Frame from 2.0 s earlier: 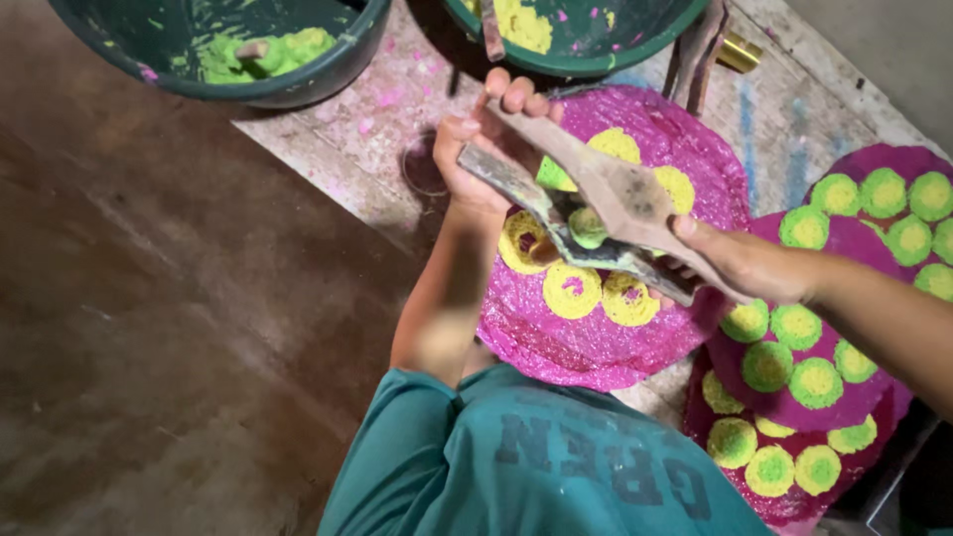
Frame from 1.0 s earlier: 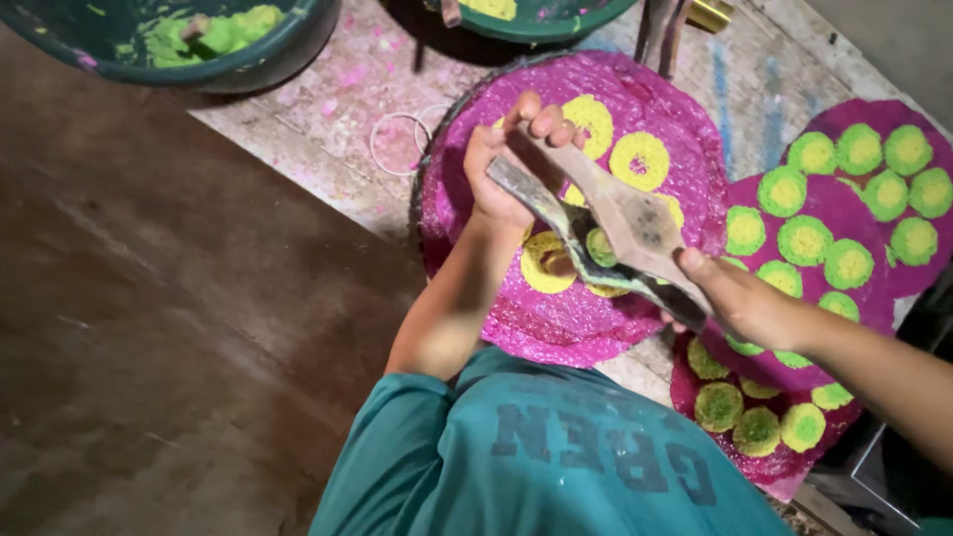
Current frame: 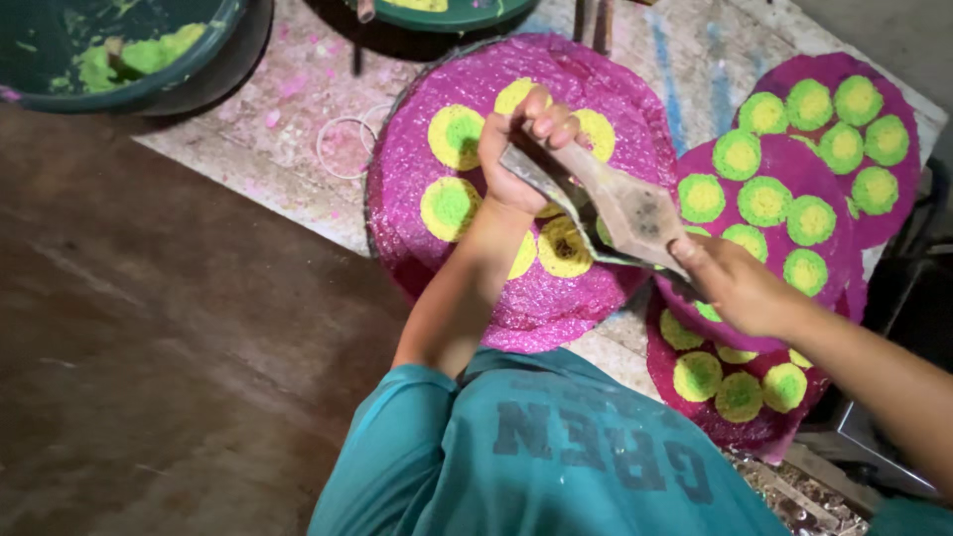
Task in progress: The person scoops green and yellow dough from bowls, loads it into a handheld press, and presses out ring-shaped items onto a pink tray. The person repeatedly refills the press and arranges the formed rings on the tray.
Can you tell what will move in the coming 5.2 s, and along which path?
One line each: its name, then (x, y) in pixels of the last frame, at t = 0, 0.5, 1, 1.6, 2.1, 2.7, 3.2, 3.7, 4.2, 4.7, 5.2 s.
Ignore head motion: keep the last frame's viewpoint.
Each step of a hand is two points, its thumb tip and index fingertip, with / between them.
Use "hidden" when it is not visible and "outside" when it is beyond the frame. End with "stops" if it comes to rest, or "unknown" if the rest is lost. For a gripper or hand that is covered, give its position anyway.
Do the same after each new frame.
wooden dough press with brass barrel: (622, 217) (608, 189) (579, 172) (654, 175) (640, 171) (586, 117) (583, 70) (549, 71) (278, 195) (233, 140) (270, 120)
left hand: (504, 114)/(528, 119) (493, 66)/(519, 73) (462, 59)/(483, 70) (533, 38)/(554, 58) (539, 54)/(556, 79) outside/(503, 6) outside outside (74, 98)/(91, 46) (298, 84)/(286, 82) (345, 92)/(326, 72)
right hand: (681, 247)/(687, 284) (672, 216)/(646, 252) (635, 194)/(632, 227) (721, 191)/(704, 252) (693, 202)/(689, 237) (642, 140)/(644, 174) (633, 101)/(635, 147) (602, 97)/(610, 126) (468, 222)/(459, 162) (601, 191)/(597, 177) (591, 254)/(591, 245)

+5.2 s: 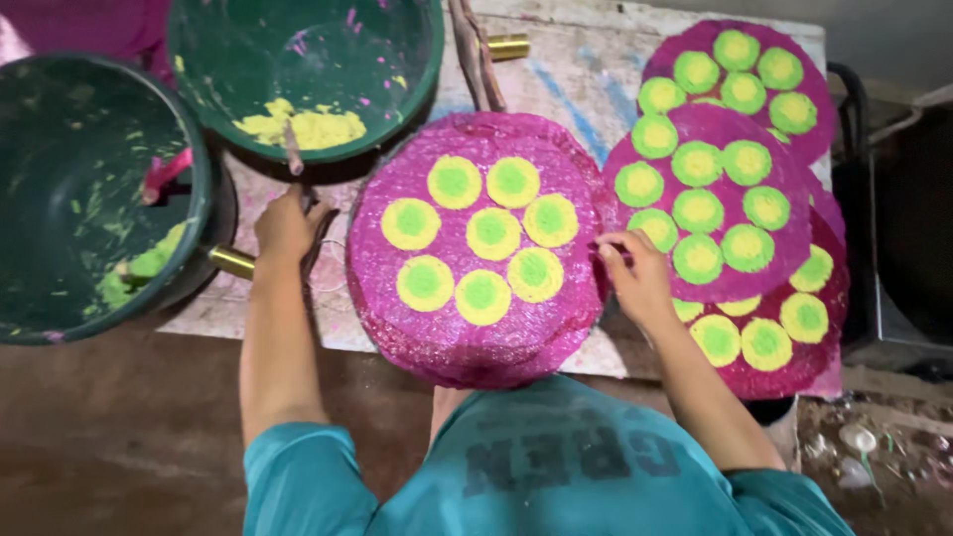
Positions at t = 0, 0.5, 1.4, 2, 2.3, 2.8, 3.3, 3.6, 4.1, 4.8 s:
wooden dough press with brass barrel: (276, 256) (319, 279) (319, 279) (319, 279) (319, 279) (319, 279) (319, 279) (281, 251) (183, 328) outside
pink sheet with yellow and green dough rounds: (479, 241) (479, 241) (548, 256) (675, 205) (717, 126) (712, 68) (653, 54) stops
left hand: (330, 205)/(307, 196) (368, 266)/(353, 248) (440, 289)/(410, 272) (549, 202)/(555, 164) (610, 117)/(611, 84) (515, 201)/(505, 177) (336, 324)/(292, 314) (294, 268)/(257, 252) (161, 391)/(73, 387) outside/(356, 494)
right hand: (604, 249)/(599, 241) (631, 204)/(629, 188) (624, 180)/(623, 171) (794, 125)/(793, 95) (831, 66)/(841, 35) (762, 95)/(782, 58) (491, 210)/(471, 190) (373, 266)/(348, 252) (286, 311)/(244, 253) outside/(417, 480)

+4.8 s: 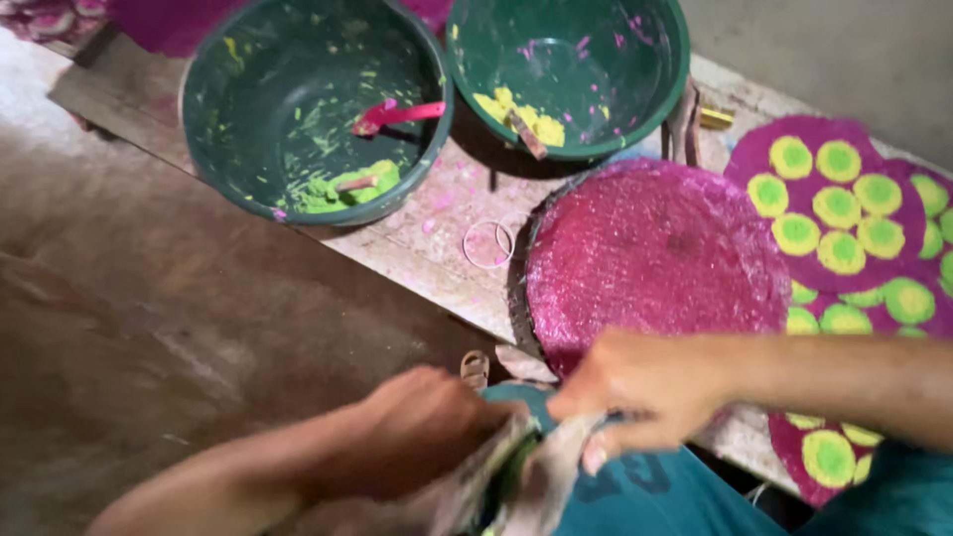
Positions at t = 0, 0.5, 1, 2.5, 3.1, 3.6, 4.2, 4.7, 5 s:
wooden dough press with brass barrel: (514, 473) (405, 312) (149, 134) (115, 83) (117, 88) (220, 117) (185, 103) (201, 89) (205, 85)
wooden stick for green dough: (356, 185) (356, 185) (315, 177) (302, 189) (299, 110) (266, 121) (240, 88) (235, 95) (245, 102)
lump of green dough: (347, 189) (347, 189) (347, 189) (291, 187) (231, 146) stops
left hand: (459, 448)/(497, 427) (395, 328)/(405, 305) (192, 170)/(182, 159) (158, 95)/(126, 76) (147, 100)/(101, 58) (237, 148)/(235, 118) (201, 114)/(183, 76) (227, 116)/(210, 74) (231, 123)/(202, 48)
right hand: (594, 473)/(595, 428) (562, 230)/(553, 221) (308, 179)/(335, 161) (305, 193)/(301, 183) (303, 88)/(298, 93) (300, 116)/(292, 97) (299, 92)/(274, 70) (291, 100)/(273, 84) (291, 105)/(285, 90)

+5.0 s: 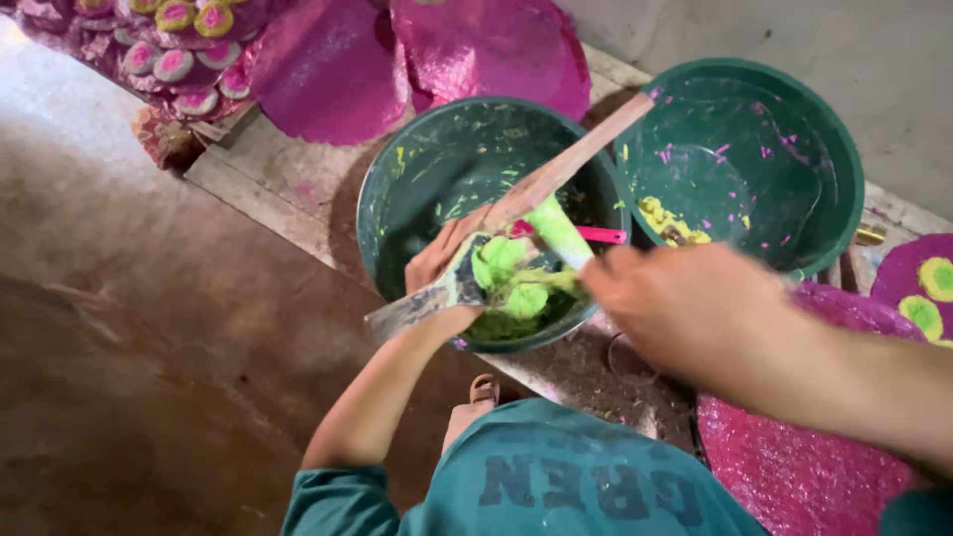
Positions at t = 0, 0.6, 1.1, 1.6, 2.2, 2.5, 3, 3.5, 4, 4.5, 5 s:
wooden dough press with brass barrel: (491, 250) (465, 220) (464, 195) (444, 215) (456, 219) (420, 212) (554, 315) (594, 369) (803, 369) outside outside
white plastic ring mold: (633, 357) (633, 357) (633, 357) (633, 357) (633, 357) (633, 357) (633, 357) (633, 357) (633, 357) (633, 357) (762, 416)
wooden stick for green dough: (551, 278) (489, 205) (525, 240) (585, 234) (537, 250) (524, 283) (549, 285) stops
left hand: (503, 280)/(492, 214) (479, 240)/(460, 204) (483, 229)/(467, 177) (459, 256)/(457, 216) (451, 275)/(459, 243) (433, 266)/(428, 225) (548, 356)/(553, 306) (571, 397)/(600, 363) (675, 348)/(673, 302) (699, 397)/(704, 395) (824, 463)/(850, 456)
right hand: (629, 299)/(611, 277) (551, 269)/(535, 217) (548, 269)/(541, 239) (606, 275)/(601, 236) (592, 270)/(575, 240) (555, 292)/(541, 257) (646, 319)/(641, 233) (630, 404)/(660, 286) (804, 476)/(789, 390) outside outside

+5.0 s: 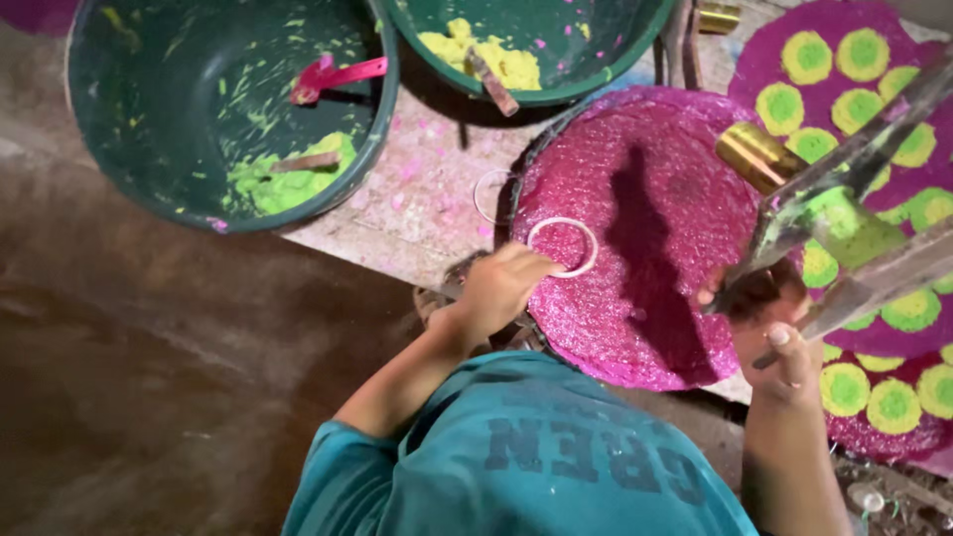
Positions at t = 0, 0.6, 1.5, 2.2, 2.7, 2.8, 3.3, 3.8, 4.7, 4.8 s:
wooden dough press with brass barrel: (834, 223) (792, 201) (564, 209) (548, 187) (542, 202) (572, 219) (717, 226) (750, 240) (721, 223) (722, 222)
white plastic ring mold: (561, 247) (543, 251) (543, 251) (543, 251) (543, 251) (543, 251) (534, 237) (555, 170) (521, 189) (525, 192)
flat stick for yellow dough: (490, 82) (454, 55) (368, 32) stops
left hand: (538, 276)/(558, 264) (492, 124)/(446, 63) (435, 96)/(469, 80) (430, 86)/(456, 94) (437, 97)/(460, 101) (460, 115)/(499, 106) (519, 262)/(510, 161) (485, 173)/(484, 130) (504, 182)/(505, 156) (505, 190)/(509, 160)
right hand: (778, 335)/(759, 257) (729, 310)/(716, 232) (647, 226)/(621, 282) (600, 217)/(612, 252) (604, 234)/(608, 291) (639, 241)/(639, 301) (773, 296)/(679, 265) (793, 314)/(694, 277) (758, 291)/(669, 264) (759, 290)/(671, 261)

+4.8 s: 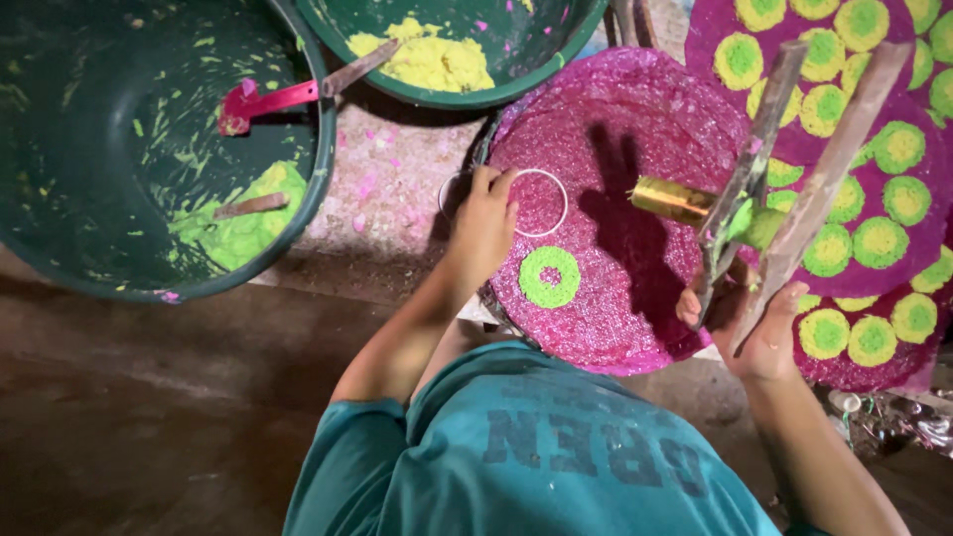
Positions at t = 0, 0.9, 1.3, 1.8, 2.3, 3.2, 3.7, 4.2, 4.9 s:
wooden dough press with brass barrel: (759, 223) (559, 180) (590, 175) (570, 192) (771, 188) (636, 351) (406, 516) outside outside
white plastic ring mold: (535, 203) (541, 212) (541, 212) (541, 212) (547, 209) (574, 176) stops
wooden stick for green dough: (250, 205) (250, 205) (250, 205) (250, 205) (250, 205) (250, 205) (250, 205) (241, 214) (228, 225)
lump of green dough: (243, 217) (243, 217) (243, 217) (243, 217) (243, 217) (243, 217) (243, 217) (231, 240) (214, 271)
left hand: (515, 205)/(515, 172) (397, 85)/(443, 111) (453, 83)/(481, 111) (445, 98)/(473, 126) (532, 245)/(559, 156) (626, 388)/(685, 321) (367, 465)/(400, 431) (3, 276)/outside (20, 313)/outside
right hand: (812, 294)/(705, 263) (612, 195)/(622, 232) (639, 189)/(650, 206) (621, 203)/(630, 235) (832, 244)/(748, 258) (688, 422)/(746, 358) outside/(524, 519) (55, 193)/outside (175, 251)/(177, 233)

